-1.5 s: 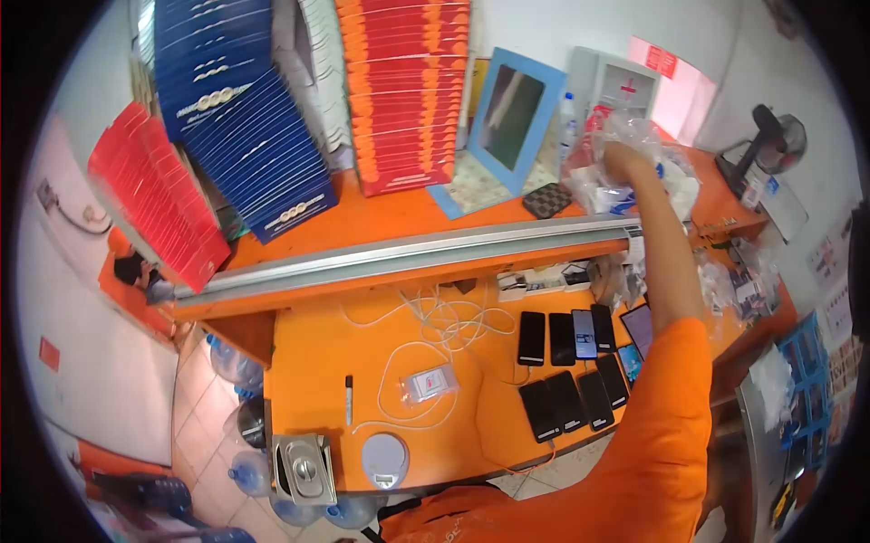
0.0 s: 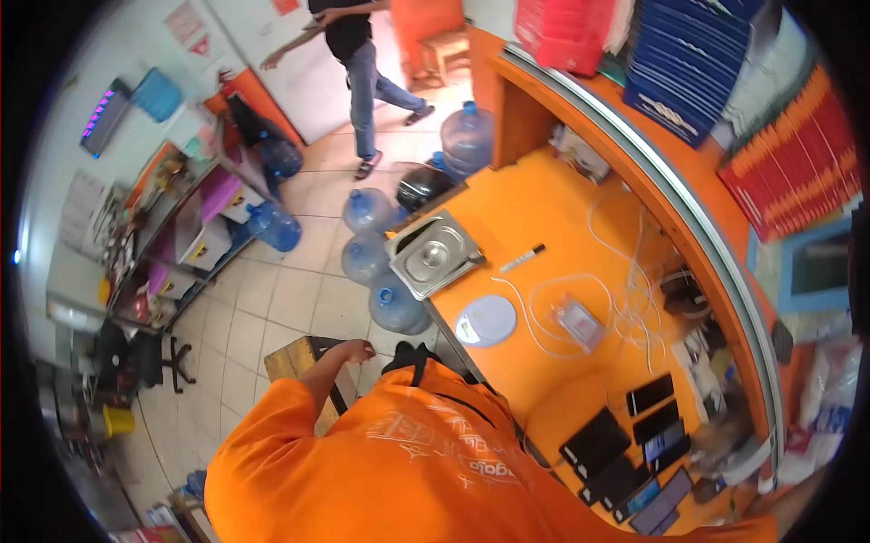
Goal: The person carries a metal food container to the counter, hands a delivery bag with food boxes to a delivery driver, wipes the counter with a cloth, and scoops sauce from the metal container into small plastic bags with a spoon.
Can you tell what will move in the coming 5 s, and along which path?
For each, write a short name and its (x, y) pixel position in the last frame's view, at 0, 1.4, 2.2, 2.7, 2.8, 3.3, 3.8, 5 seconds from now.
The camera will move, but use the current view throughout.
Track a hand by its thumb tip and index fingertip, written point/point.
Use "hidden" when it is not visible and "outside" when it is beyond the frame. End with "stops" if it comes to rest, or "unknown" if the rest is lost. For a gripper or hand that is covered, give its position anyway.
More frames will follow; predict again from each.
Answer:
white wiping cloth: hidden (466, 283) (518, 218) (491, 197) (513, 201) (588, 235) (571, 227) (568, 264)

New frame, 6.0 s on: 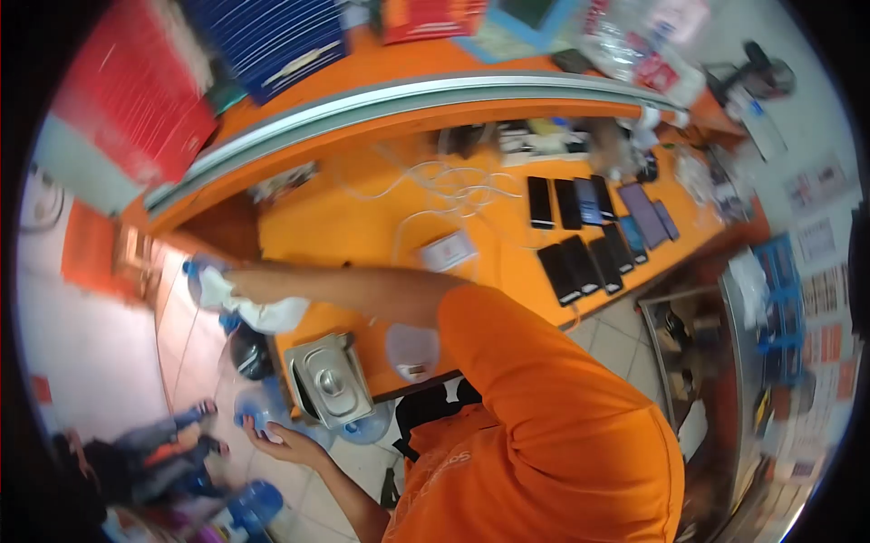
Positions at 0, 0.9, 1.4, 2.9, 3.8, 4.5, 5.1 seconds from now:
white wiping cloth: (252, 304) (693, 295) (715, 253) hidden hidden hidden hidden
steel container lid: (333, 381) (333, 381) (333, 381) (333, 381) (333, 381) (325, 334) (479, 291)
left hand: (276, 419)/(256, 413) (680, 292)/(686, 284) (712, 255)/(708, 246) (720, 213)/(716, 197) (523, 446)/(508, 452) (449, 484)/(451, 483) (359, 454)/(369, 452)
right hand: (241, 299)/(240, 289) (701, 301)/(707, 290) (717, 260)/(718, 254) (710, 184)/(703, 188) (452, 428)/(444, 425) (336, 338)/(329, 337) (479, 309)/(478, 298)

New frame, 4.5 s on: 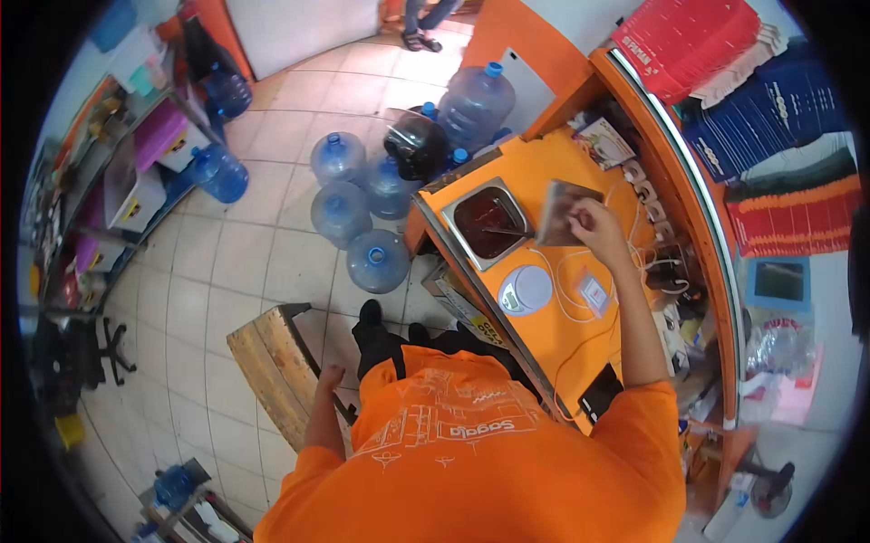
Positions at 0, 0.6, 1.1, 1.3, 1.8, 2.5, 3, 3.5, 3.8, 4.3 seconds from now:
steel container lid: (568, 213) (576, 329) (582, 340) stops
dark-handled spoon: (511, 232) (511, 232) (511, 232) (511, 232) (502, 230) (519, 230) (523, 236) (523, 242) (524, 243) (510, 250)
left hand: (342, 371)/(341, 372) (429, 267)/(433, 276) (512, 315)/(506, 324) (482, 295)/(458, 315) (429, 214)/(430, 225) (448, 226)/(446, 234) (448, 209)/(442, 219) stops
right hand: (574, 223)/(574, 217) (569, 334)/(575, 330) (561, 335)/(551, 334) (565, 277)/(558, 276) (522, 227)/(514, 230) (540, 223)/(529, 229) (553, 234)/(540, 238) (553, 243)/(538, 244) (550, 245)/(540, 249) (523, 254)/(522, 258)

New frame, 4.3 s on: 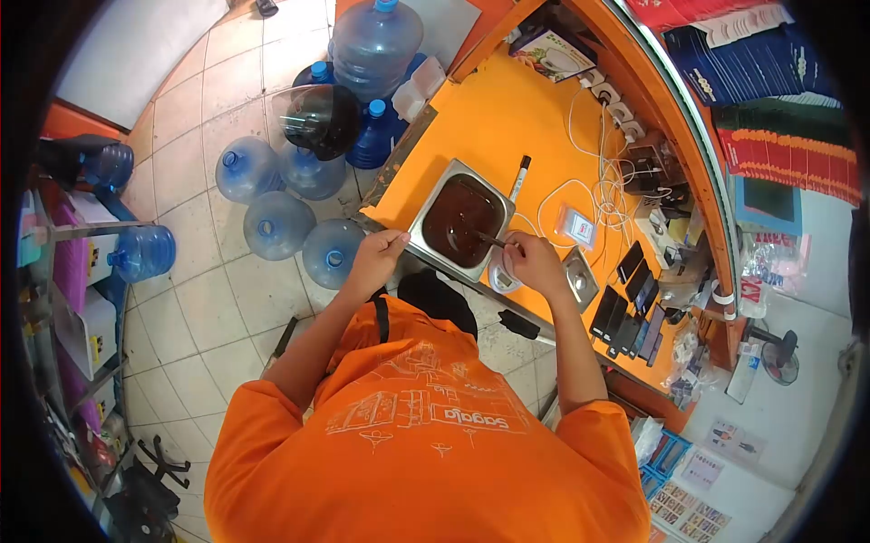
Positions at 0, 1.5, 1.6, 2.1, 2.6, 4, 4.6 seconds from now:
dark-handled spoon: (491, 240) (487, 235) (491, 230) (490, 233) (492, 226) (487, 228) (481, 225)
left hand: (407, 236)/(406, 246) (402, 232)/(403, 241) (390, 220)/(393, 228) (403, 186)/(396, 195) (405, 186)/(397, 196) unknown
right hand: (509, 248)/(507, 248) (502, 238)/(502, 241) (503, 236)/(504, 240) (505, 235)/(504, 238) (501, 232)/(503, 234) stops

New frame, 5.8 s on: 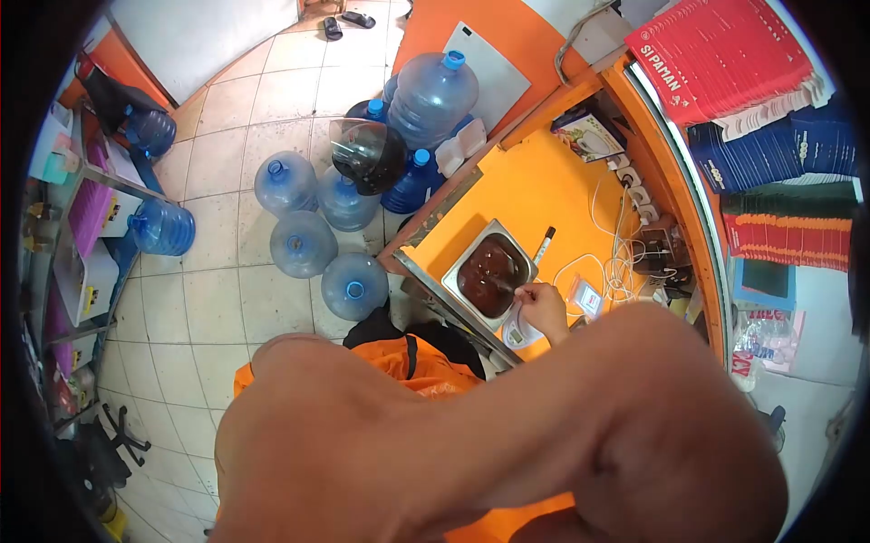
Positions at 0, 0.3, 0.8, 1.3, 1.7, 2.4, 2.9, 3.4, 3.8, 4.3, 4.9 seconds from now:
left hand: (591, 479)/(646, 520) (576, 485)/(637, 534) (432, 221)/(451, 206) (440, 242)/(441, 246) stops

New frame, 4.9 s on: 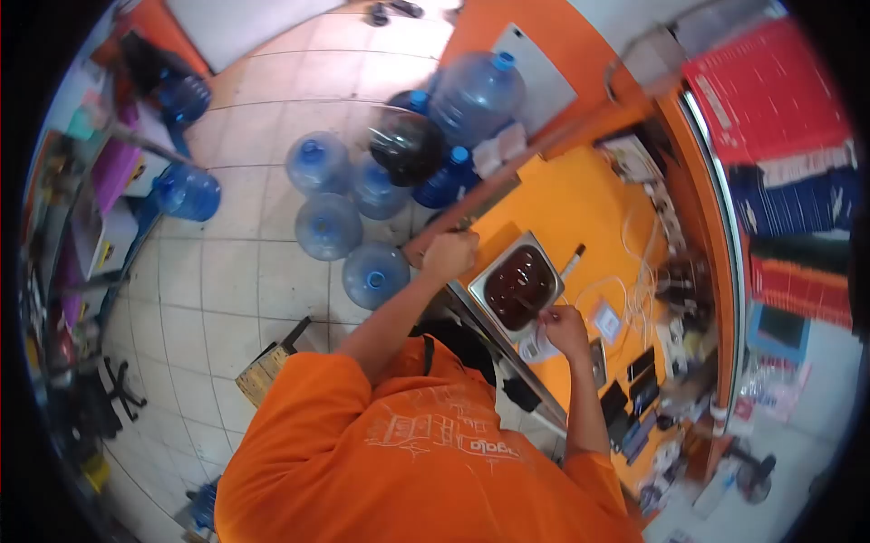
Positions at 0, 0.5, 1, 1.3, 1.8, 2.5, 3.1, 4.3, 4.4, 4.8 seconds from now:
left hand: (471, 250)/(469, 249) (470, 247)/(469, 249) (469, 247)/(468, 250) (470, 246)/(469, 249) (468, 246)/(467, 248) (471, 245)/(470, 247) (615, 369)/(609, 377) (644, 471)/(646, 475) (647, 463)/(648, 466) (651, 448)/(650, 448)
right hand: (541, 313)/(543, 314) (548, 319)/(546, 319) (549, 322)/(546, 321) (552, 323)/(549, 324) (542, 322)/(544, 318) (538, 316)/(539, 317) (594, 395)/(601, 380) (628, 501)/(635, 496) (627, 489)/(632, 484) (635, 462)/(634, 464)

